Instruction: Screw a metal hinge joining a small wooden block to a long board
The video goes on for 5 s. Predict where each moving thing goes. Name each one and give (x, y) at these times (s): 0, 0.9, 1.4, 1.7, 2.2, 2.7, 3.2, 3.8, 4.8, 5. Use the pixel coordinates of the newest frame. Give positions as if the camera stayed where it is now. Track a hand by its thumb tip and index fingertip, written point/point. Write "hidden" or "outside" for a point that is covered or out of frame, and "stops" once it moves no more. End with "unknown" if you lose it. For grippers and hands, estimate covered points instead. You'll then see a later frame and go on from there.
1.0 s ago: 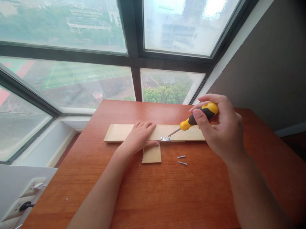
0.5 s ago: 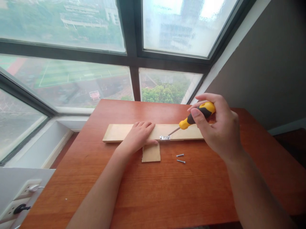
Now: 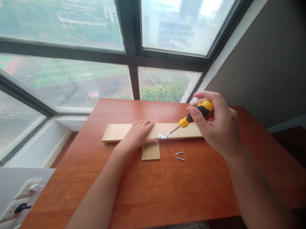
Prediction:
yellow and black screwdriver: (192, 117) (184, 114) (184, 114) (183, 114) (183, 113) (182, 115) stops
right hand: (191, 111)/(194, 98) (185, 112)/(185, 99) (185, 106)/(182, 98) (186, 108)/(178, 97) (183, 103)/(179, 94) (179, 105)/(179, 98) (182, 106)/(177, 95) (181, 106)/(179, 91) (183, 111)/(173, 93) (179, 110)/(173, 98)

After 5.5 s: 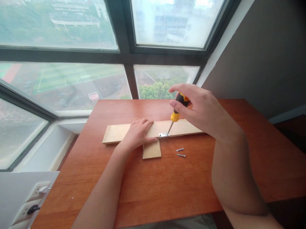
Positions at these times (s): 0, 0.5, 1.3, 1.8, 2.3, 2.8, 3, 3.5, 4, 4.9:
right hand: (177, 104)/(169, 94) (178, 108)/(166, 92) (175, 109)/(165, 91) (172, 104)/(169, 92) (175, 104)/(176, 94) (176, 111)/(169, 93) (176, 108)/(174, 94) (174, 108)/(174, 97) (171, 108)/(174, 100) (175, 108)/(179, 101)

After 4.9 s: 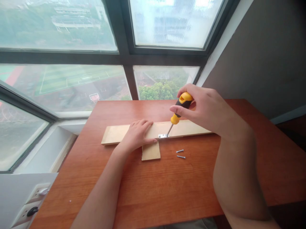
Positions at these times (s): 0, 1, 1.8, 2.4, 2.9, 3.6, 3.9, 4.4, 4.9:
right hand: (174, 109)/(178, 102) (174, 111)/(169, 94) (169, 110)/(171, 98) (170, 111)/(165, 99) (168, 110)/(168, 98) (174, 115)/(164, 101) (171, 108)/(173, 98) (170, 107)/(171, 95) (171, 109)/(169, 96)

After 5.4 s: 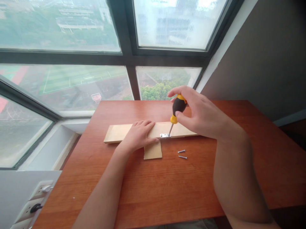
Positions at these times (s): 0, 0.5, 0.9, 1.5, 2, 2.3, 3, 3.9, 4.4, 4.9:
right hand: (178, 111)/(169, 98) (177, 109)/(168, 94) (177, 107)/(168, 93) (174, 106)/(173, 93) (175, 105)/(175, 89) (175, 107)/(170, 96) (177, 109)/(171, 92) (172, 105)/(177, 92) (176, 103)/(178, 90) (173, 105)/(172, 90)

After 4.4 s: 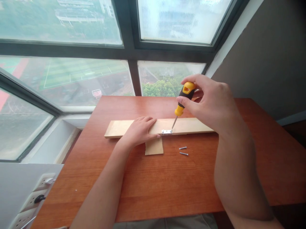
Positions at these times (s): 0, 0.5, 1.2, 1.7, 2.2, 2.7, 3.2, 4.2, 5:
yellow and black screwdriver: (183, 104) (178, 104) (174, 106) stops
right hand: (180, 99)/(181, 85) (177, 100)/(176, 84) (173, 103)/(171, 88) (171, 103)/(169, 90) (171, 98)/(168, 84) (169, 102)/(167, 90) (169, 101)/(169, 85) (175, 100)/(170, 85) (172, 99)/(168, 86)

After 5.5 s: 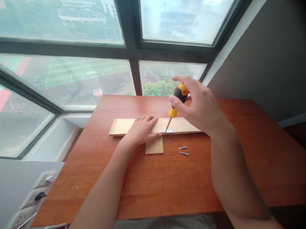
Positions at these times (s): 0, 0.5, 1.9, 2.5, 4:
right hand: (175, 99)/(170, 82) (176, 100)/(168, 82) (177, 103)/(167, 84) (173, 97)/(174, 92) (176, 100)/(174, 89)

